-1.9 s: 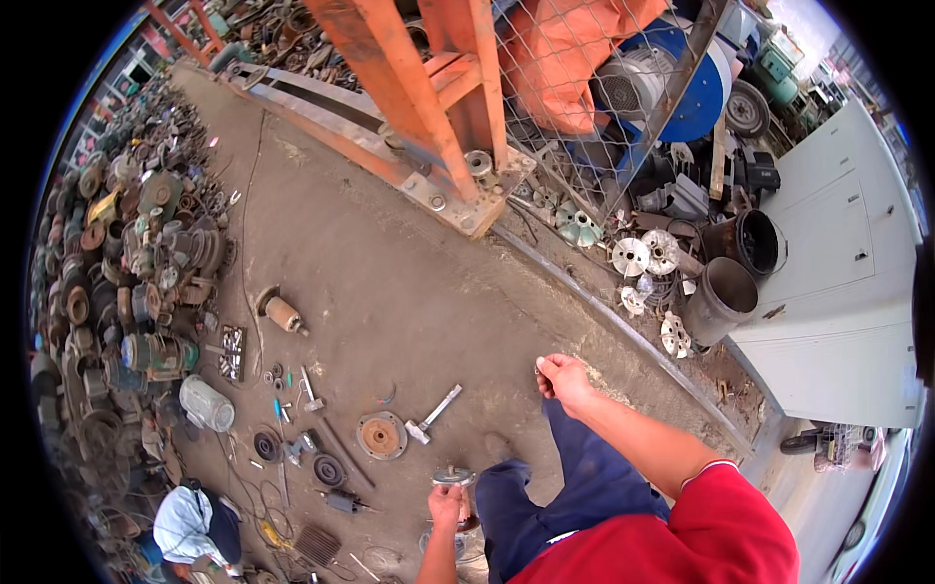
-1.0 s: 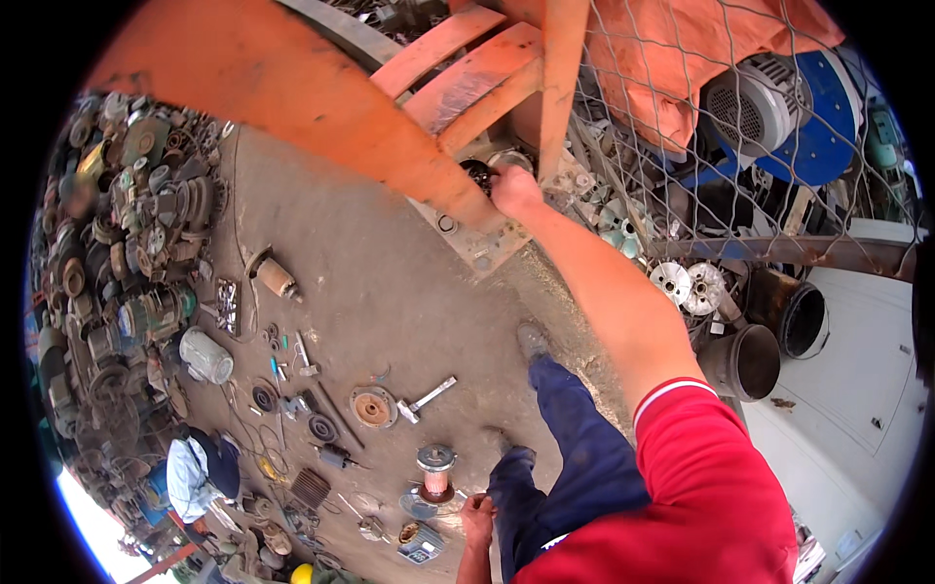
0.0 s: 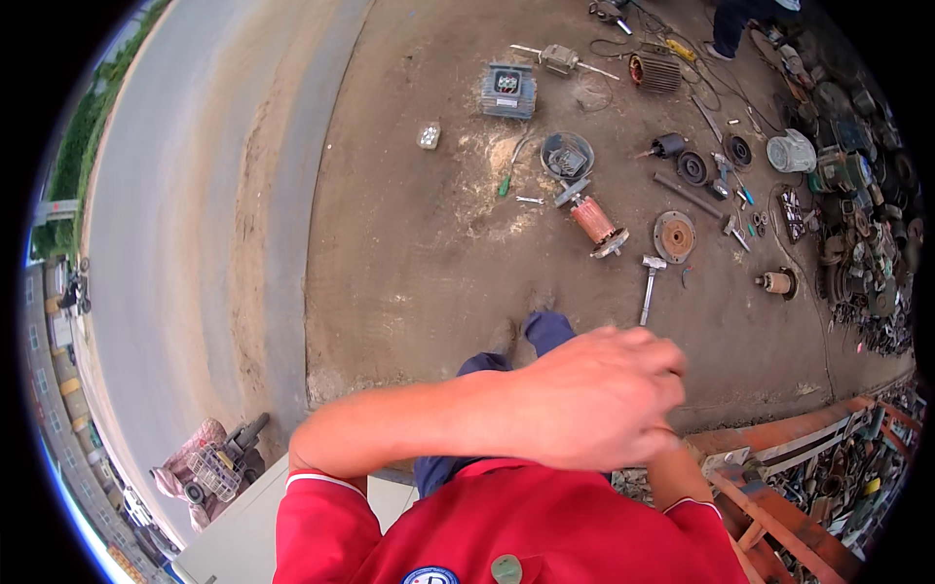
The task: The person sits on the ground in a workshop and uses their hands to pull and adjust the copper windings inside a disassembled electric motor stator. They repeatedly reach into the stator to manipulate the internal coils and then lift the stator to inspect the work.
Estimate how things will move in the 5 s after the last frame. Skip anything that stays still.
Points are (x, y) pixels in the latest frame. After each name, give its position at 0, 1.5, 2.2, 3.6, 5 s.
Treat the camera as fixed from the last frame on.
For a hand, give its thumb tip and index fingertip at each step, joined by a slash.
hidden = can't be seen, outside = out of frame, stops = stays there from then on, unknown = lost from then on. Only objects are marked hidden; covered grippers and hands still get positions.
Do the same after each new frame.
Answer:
blue-grey motor stator with copper windings: (508, 91) (508, 91) (508, 91) (510, 102) (482, 98)
left hand: (664, 434)/(664, 406) (404, 91)/(403, 94) (455, 81)/(449, 82) (501, 72)/(503, 75) (467, 69)/(470, 73)
right hand: (620, 357)/(621, 353) (487, 178)/(487, 184) (501, 150)/(499, 154) (515, 136)/(509, 130) (504, 131)/(495, 131)

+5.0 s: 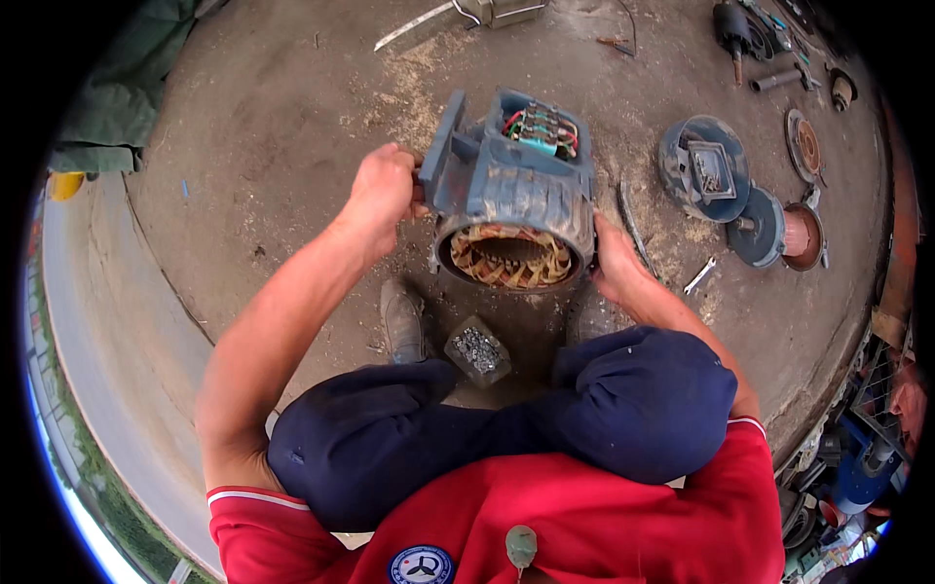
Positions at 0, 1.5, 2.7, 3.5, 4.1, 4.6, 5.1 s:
blue-grey motor stator with copper windings: (511, 193) (525, 123) stops
thin bamboo stick: hidden (601, 112) hidden (539, 99) (551, 105) (531, 114) (551, 110)
left hand: (407, 165)/(423, 165) (532, 229)/(528, 232) unknown
right hand: (597, 209)/(568, 218) (605, 108)/(598, 101) (552, 122)/(556, 114) (542, 105)/(548, 96) (547, 112)/(556, 106) (536, 105)/(544, 100) (546, 118)/(560, 112)

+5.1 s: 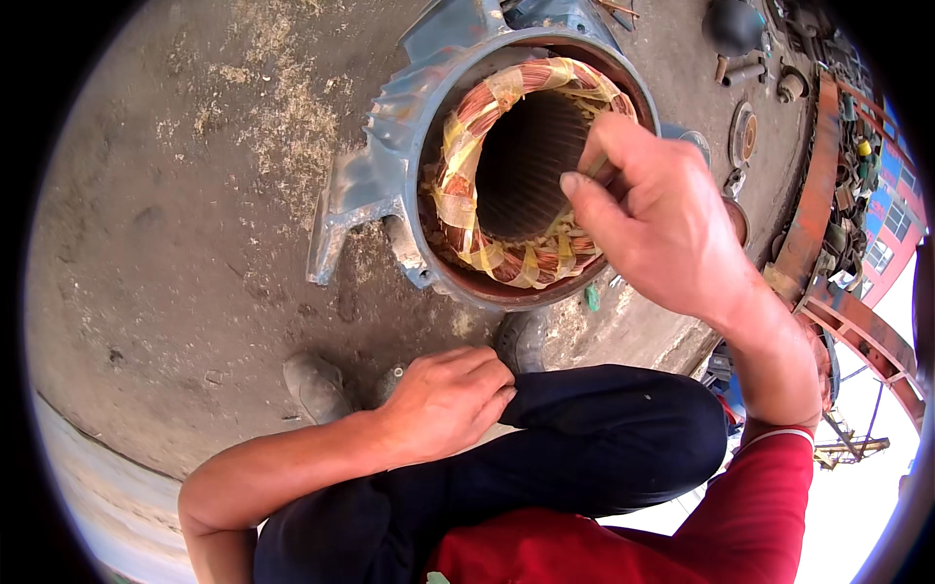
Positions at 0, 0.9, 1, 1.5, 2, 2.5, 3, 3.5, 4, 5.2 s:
thin bamboo stick: (587, 175) (574, 190) (573, 192) (569, 191) (564, 191) (560, 190) (551, 202) (543, 212) (551, 205) hidden
right hand: (575, 188)/(606, 186) (584, 168)/(608, 168) (584, 154)/(607, 155) (560, 199)/(585, 194) (545, 172)/(558, 166) (567, 168)/(599, 164) (548, 182)/(556, 170) (556, 183)/(572, 184) (556, 174)/(566, 168) (525, 198)/(522, 193)

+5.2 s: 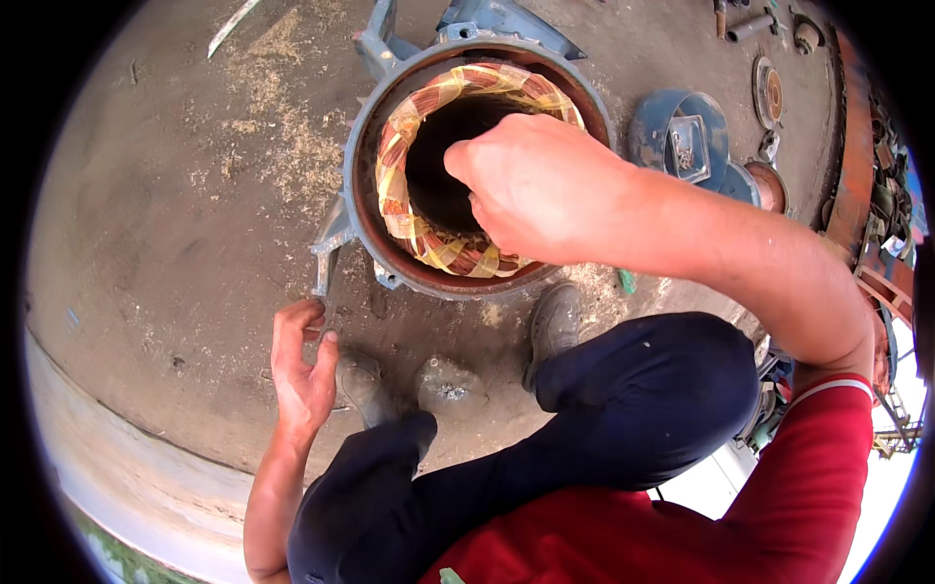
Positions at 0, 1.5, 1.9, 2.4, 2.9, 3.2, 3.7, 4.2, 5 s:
thin bamboo stick: hidden hidden (492, 138) (485, 190) (495, 191) hidden hidden hidden (595, 250)
left hand: (323, 337)/(313, 308) (329, 249)/(325, 244) (330, 248)/(327, 242) (329, 249)/(325, 244) (330, 246)/(327, 241) (330, 242)/(327, 237) (328, 240)/(323, 232) (323, 245)/(320, 239) (324, 247)/(321, 242)
right hand: (490, 192)/(490, 187) (496, 189)/(500, 180) (495, 135)/(513, 128) (483, 199)/(495, 188) (524, 202)/(525, 188) (475, 284)/(442, 263) (539, 299)/(503, 272) (575, 275)/(555, 254) (599, 258)/(596, 265)

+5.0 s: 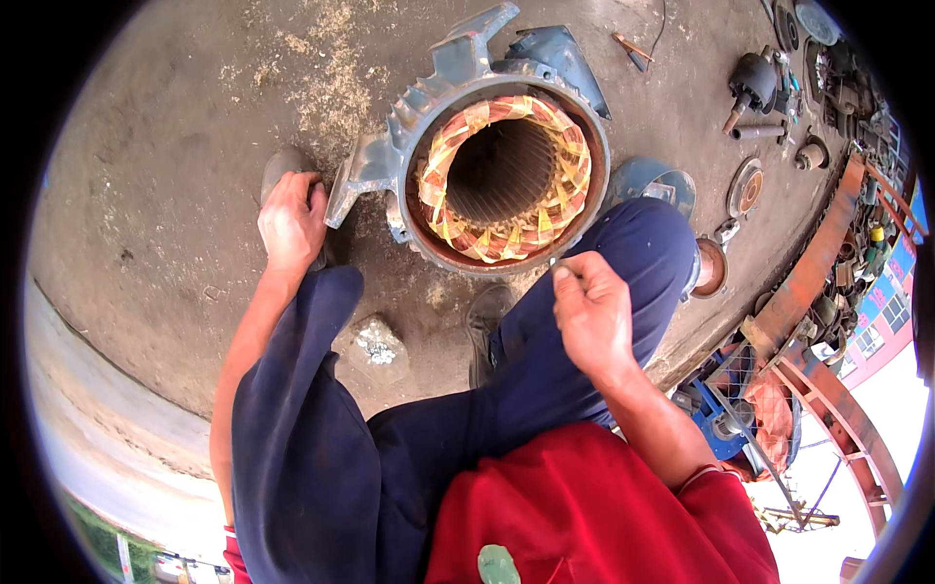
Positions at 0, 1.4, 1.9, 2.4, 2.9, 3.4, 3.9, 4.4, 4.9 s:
thin bamboo stick: (555, 266) (557, 266) (593, 230) (584, 242) (615, 190) (614, 202) (603, 194) (597, 164) (591, 143)
left hand: (315, 187)/(314, 181) (317, 188)/(317, 182) (318, 187)/(316, 181) (319, 188)/(316, 182) (320, 187)/(317, 181) (316, 189)/(315, 182) (306, 199)/(301, 187) (300, 207)/(292, 187) (305, 200)/(305, 183)
right hand: (556, 272)/(552, 277) (563, 266)/(554, 275) (609, 233)/(607, 234) (589, 258)/(590, 263) (631, 194)/(629, 193) (630, 215)/(628, 215) (614, 239)/(620, 238) (602, 220)/(609, 216) (621, 151)/(620, 141)

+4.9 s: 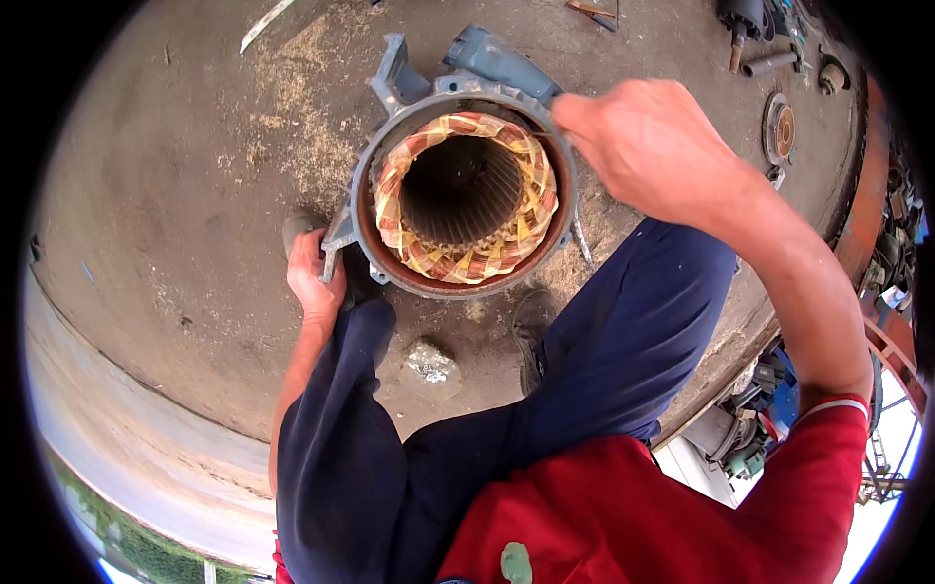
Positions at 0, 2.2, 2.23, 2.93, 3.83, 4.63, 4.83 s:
left hand: (330, 250)/(325, 236) (331, 236)/(329, 230) (331, 235)/(328, 230) (330, 240)/(326, 235) (323, 234)/(317, 227) stops
right hand: (580, 132)/(580, 121) (386, 185)/(388, 165) (385, 168)/(389, 147) (396, 153)/(403, 133) (373, 158)/(368, 155) (435, 210)/(426, 207) (391, 182)/(386, 179)

